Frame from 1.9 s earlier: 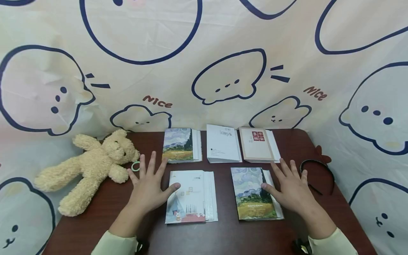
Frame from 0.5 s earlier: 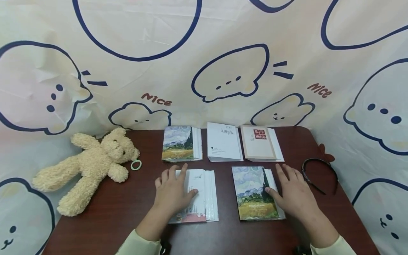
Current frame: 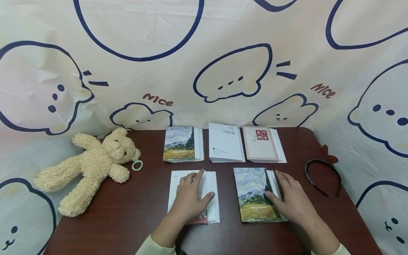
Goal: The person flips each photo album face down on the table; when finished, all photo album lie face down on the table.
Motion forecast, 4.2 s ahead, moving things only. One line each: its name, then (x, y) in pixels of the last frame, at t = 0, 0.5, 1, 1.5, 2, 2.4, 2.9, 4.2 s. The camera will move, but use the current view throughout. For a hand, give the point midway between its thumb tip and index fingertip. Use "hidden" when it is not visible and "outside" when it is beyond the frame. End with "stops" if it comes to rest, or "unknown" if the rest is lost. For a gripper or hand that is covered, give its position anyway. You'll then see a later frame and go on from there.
left hand: (204, 181) (216, 181) (226, 184) (234, 189) (237, 191) (234, 193) (235, 190) (236, 186)
right hand: (267, 181) (265, 184) (263, 187) (261, 190) (260, 192) (259, 193) (257, 192) (250, 190)

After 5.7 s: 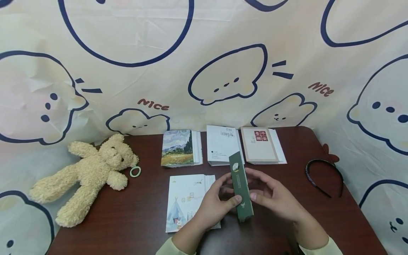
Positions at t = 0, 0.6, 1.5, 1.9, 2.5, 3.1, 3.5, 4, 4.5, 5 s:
photo album with wheat field painting cover: (242, 188) (245, 187) (252, 189) (256, 190) (259, 191) (261, 193) stops
left hand: (233, 183) (236, 183) (241, 193) (242, 197) (242, 201) (242, 201) (242, 201) (241, 199) (238, 200) (229, 197)
right hand: (243, 182) (247, 181) (257, 183) (263, 184) (272, 183) (275, 184) (274, 187) (275, 191) (274, 190) (267, 185)

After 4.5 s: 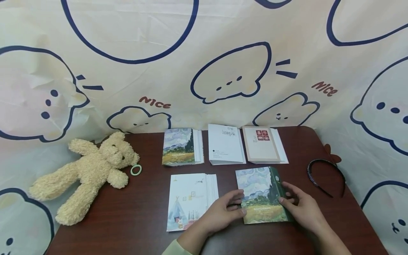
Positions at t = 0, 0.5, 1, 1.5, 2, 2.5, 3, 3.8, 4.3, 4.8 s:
white photo album with tent illustration: (191, 202) (191, 202) (191, 202) (191, 202) (191, 202) (191, 202) (190, 202) (185, 203) stops
left hand: (240, 200) (231, 197) (214, 192) (194, 192) (175, 195) (168, 198) (169, 200) (161, 199) (152, 202) (156, 200)
right hand: (276, 190) (269, 185) (254, 183) (233, 188) (215, 195) (202, 197) (200, 199) (194, 199) (191, 197) (192, 196)

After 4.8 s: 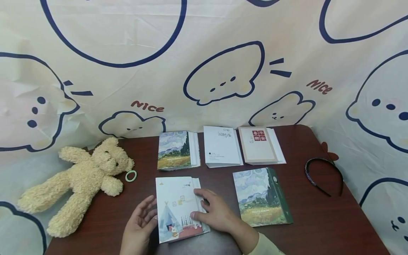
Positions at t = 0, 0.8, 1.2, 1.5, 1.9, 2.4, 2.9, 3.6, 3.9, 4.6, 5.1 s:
white photo album with tent illustration: (179, 209) (179, 206) (178, 205) (176, 205) (173, 206) (176, 205) (181, 204) (192, 204) (195, 204) (200, 206) (201, 207)
left hand: (151, 207) (157, 201) (157, 199) (158, 198) (161, 198) (165, 198) (172, 197) (184, 200) (189, 204) (185, 206) (182, 208)
right hand: (189, 201) (183, 207) (180, 207) (178, 208) (176, 208) (177, 206) (182, 201) (197, 191) (202, 192) (212, 193) (217, 195)

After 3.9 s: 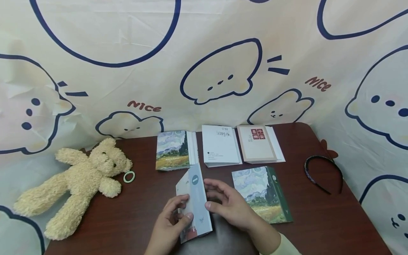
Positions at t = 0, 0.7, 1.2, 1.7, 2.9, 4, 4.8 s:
left hand: (187, 204) (184, 206) (181, 208) (176, 205) (168, 200) (158, 176) (155, 162)
right hand: (200, 192) (211, 193) (216, 195) (215, 199) (210, 198) (186, 175) (179, 163)

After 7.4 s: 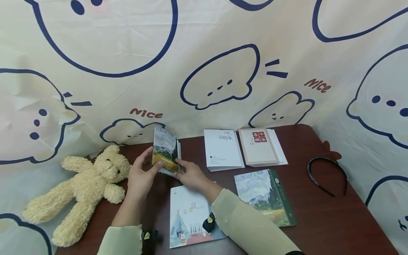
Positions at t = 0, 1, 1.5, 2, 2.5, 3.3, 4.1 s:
photo album with wheat field painting cover: (166, 150) (167, 150) (168, 150) (170, 150) (175, 148) (175, 153) (174, 156)
left hand: (153, 154) (152, 152) (154, 155) (166, 163) (171, 164) (169, 167) (169, 170)
right hand: (170, 166) (167, 164) (166, 158) (168, 154) (173, 153) (179, 155) (185, 160)

